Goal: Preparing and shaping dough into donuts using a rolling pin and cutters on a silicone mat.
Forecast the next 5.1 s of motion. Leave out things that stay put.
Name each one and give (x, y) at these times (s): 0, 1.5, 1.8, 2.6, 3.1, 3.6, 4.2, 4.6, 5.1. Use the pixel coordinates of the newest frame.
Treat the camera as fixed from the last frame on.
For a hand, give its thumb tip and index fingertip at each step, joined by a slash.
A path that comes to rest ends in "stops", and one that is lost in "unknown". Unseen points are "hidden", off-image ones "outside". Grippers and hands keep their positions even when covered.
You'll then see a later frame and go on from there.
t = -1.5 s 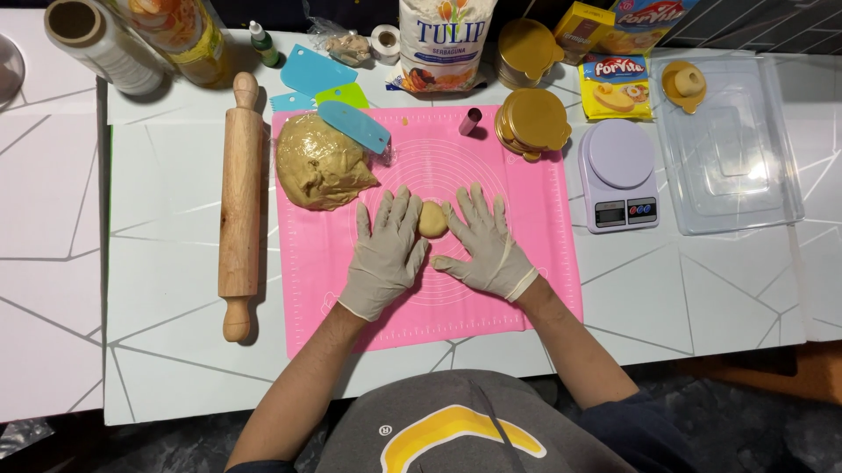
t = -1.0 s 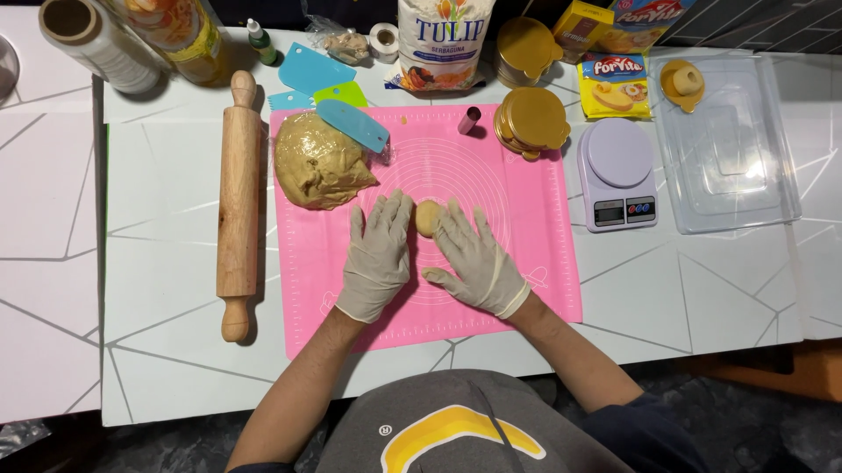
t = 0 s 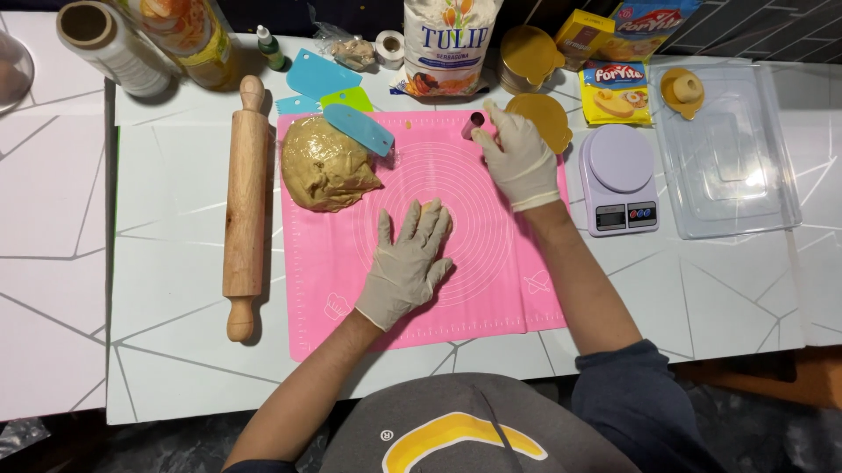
small metal tube cutter: (474, 125) hidden hidden hidden hidden hidden (439, 216) (438, 214) (452, 201)
left hand: (449, 263)/(446, 214) (401, 247)/(400, 202) (404, 247)/(401, 201) (406, 250)/(404, 202) (408, 251)/(404, 202) (408, 253)/(406, 203) (427, 239)/(419, 198) (434, 231)/(434, 200) (442, 233)/(426, 193)
right hand: (475, 139)/(487, 107) (435, 240)/(434, 224) (434, 241)/(439, 228) (432, 246)/(444, 231) (437, 242)/(444, 235) (419, 233)/(448, 222) (422, 241)/(421, 221) (437, 227)/(430, 204) (455, 202)/(450, 183)

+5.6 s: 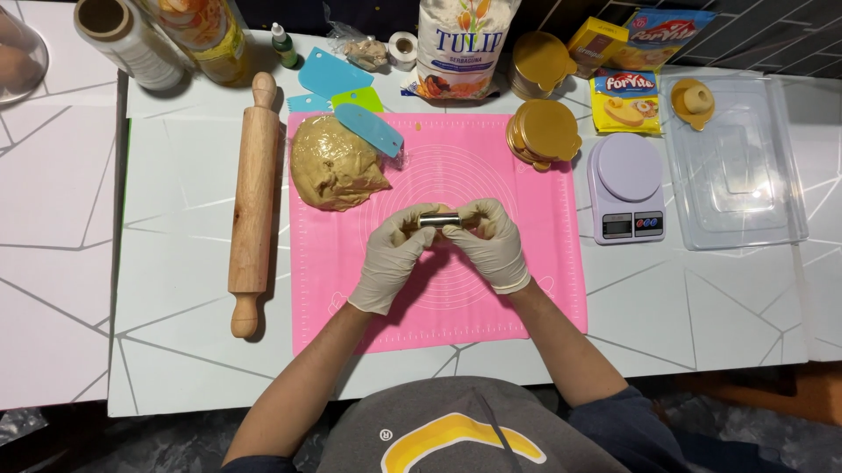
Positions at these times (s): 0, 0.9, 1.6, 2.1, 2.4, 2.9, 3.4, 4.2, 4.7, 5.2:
small metal tube cutter: (439, 219) (472, 194) (463, 206) (433, 216) (458, 170) (474, 147) stops
round gold cake board: (547, 127) (547, 127) (547, 127) (547, 127) (547, 127) (547, 127) (565, 119) (384, 193) (416, 204) (438, 226)
tiny dough plug: hidden (385, 212) (356, 205) stops
left hand: (441, 228)/(437, 204) (402, 214)/(406, 202) (440, 234)/(425, 201) (431, 229)/(427, 208) (421, 223)/(418, 194) (416, 226)/(422, 202) (417, 228)/(424, 202) (364, 204)/(362, 189) (411, 211)/(401, 182) (426, 223)/(428, 201)
right hand: (436, 232)/(455, 214) (484, 195)/(469, 196) (464, 196)/(459, 215) (444, 223)/(451, 196) (437, 189)/(448, 174) (499, 154)/(502, 136) (529, 139)/(586, 105) (436, 220)/(448, 191) (433, 249)/(439, 222) (442, 216)/(447, 201)

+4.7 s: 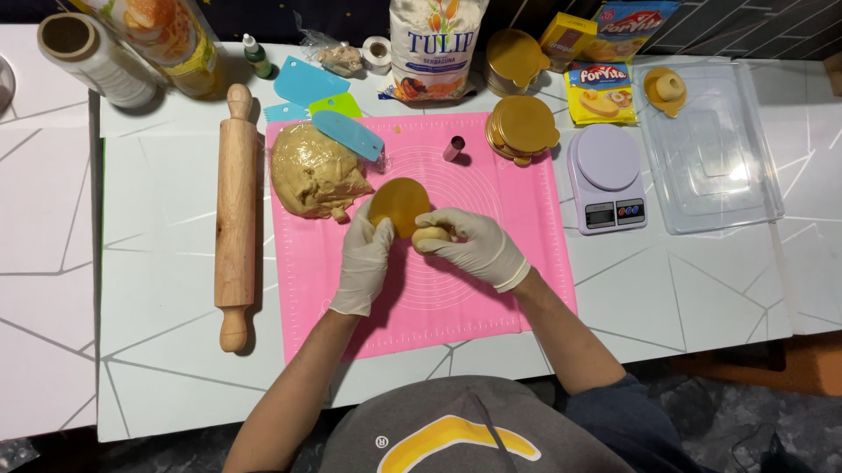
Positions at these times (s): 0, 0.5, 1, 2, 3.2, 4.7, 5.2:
small donut dough piece: (430, 238) (425, 227) (412, 222) (415, 222) (411, 228) (398, 225) (397, 224)
round gold cake board: (399, 208) (422, 227) (415, 222) (416, 218) (407, 218) (399, 220) (396, 219)
left hand: (395, 215)/(383, 186) (411, 225)/(412, 203) (418, 224)/(401, 202) (397, 215)/(399, 196) (400, 212)/(398, 203) (377, 205)/(397, 204) (389, 211)/(397, 210)
right hand: (419, 251)/(423, 223) (425, 218)/(430, 202) (411, 252)/(428, 195) (407, 264)/(411, 221) (418, 247)/(410, 202) (404, 262)/(405, 207) (404, 257)/(401, 208)

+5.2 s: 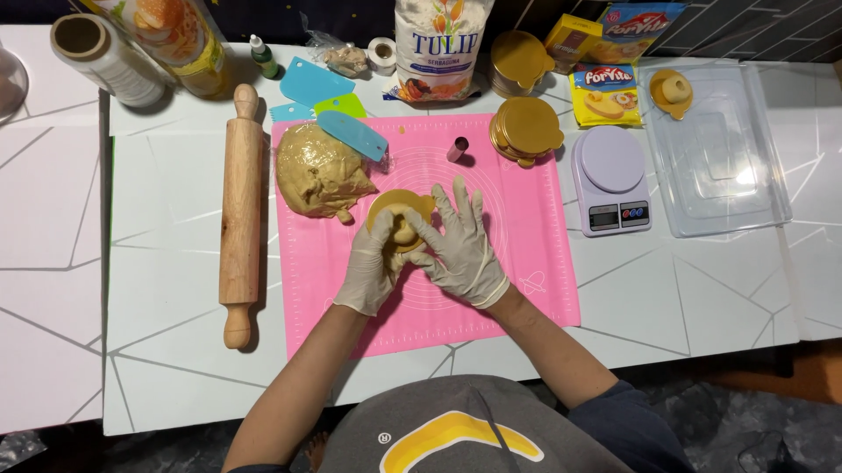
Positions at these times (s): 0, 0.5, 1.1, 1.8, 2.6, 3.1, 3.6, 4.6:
small donut dough piece: (401, 225) (410, 221) (416, 224) (415, 225) (408, 227) (434, 221) (430, 221) hidden
round gold cake board: (400, 219) (410, 218) (416, 221) (416, 221) (406, 224) (435, 221) stops
left hand: (393, 212)/(402, 211) (395, 215)/(412, 205) (397, 216)/(413, 207) (390, 218)/(405, 207) (396, 214)/(396, 205) (424, 228)/(410, 199) (429, 264)/(434, 225) (405, 251)/(403, 206)
right hand: (408, 258)/(405, 209) (404, 245)/(409, 212) (420, 239)/(417, 215) (419, 249)/(416, 219) (420, 251)/(436, 192) (429, 256)/(444, 197) (429, 267)/(438, 219) (404, 268)/(405, 216)

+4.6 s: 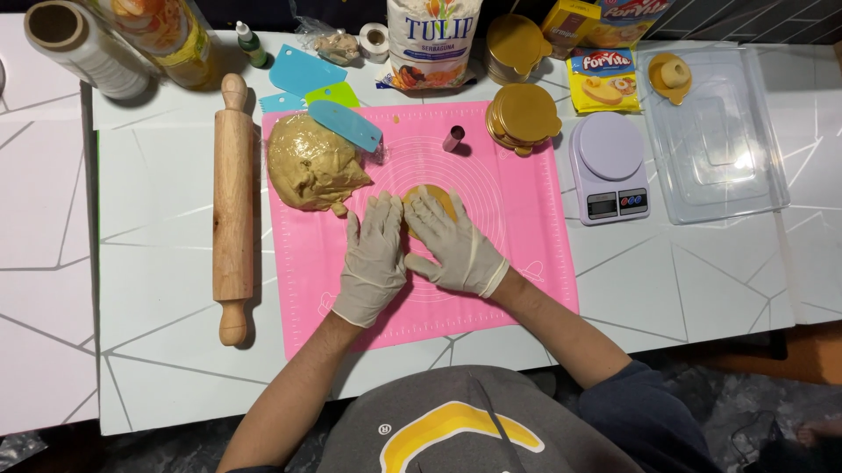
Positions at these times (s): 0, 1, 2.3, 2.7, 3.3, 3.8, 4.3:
left hand: (401, 244)/(398, 199) (410, 242)/(408, 198) (416, 242)/(406, 195) (402, 239)/(391, 193) (397, 243)/(394, 196) (399, 247)/(406, 201) (428, 261)/(436, 218)
right hand: (400, 262)/(401, 209) (423, 244)/(427, 209) (430, 239)/(432, 203) (407, 237)/(413, 194) (418, 257)/(410, 226) (433, 248)/(420, 229) (439, 252)/(443, 213)

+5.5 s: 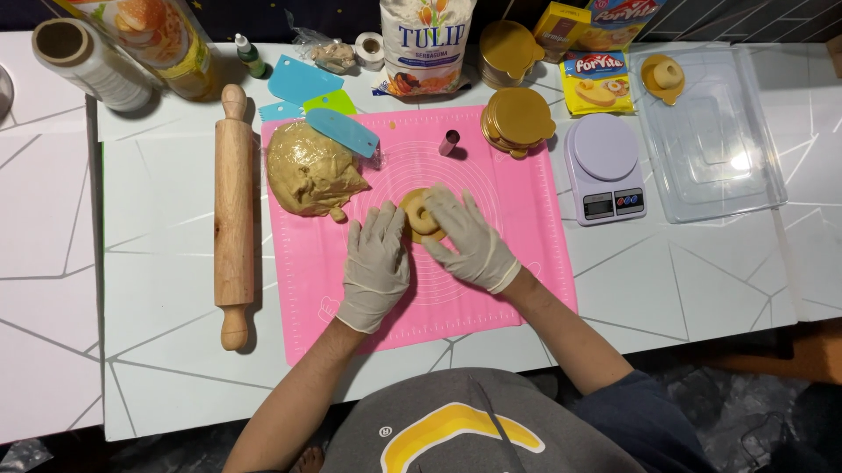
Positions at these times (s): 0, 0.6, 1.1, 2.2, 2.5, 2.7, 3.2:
left hand: (401, 247)/(403, 207) (448, 262)/(447, 210) (408, 242)/(395, 196) (412, 244)/(405, 199) (412, 244)/(405, 200) (411, 243)/(404, 200) (420, 245)/(398, 205)
right hand: (419, 240)/(421, 199) (460, 223)/(465, 194) (405, 249)/(416, 185) (435, 226)/(441, 200) (433, 227)/(441, 205) (436, 226)/(441, 208) (437, 242)/(453, 198)

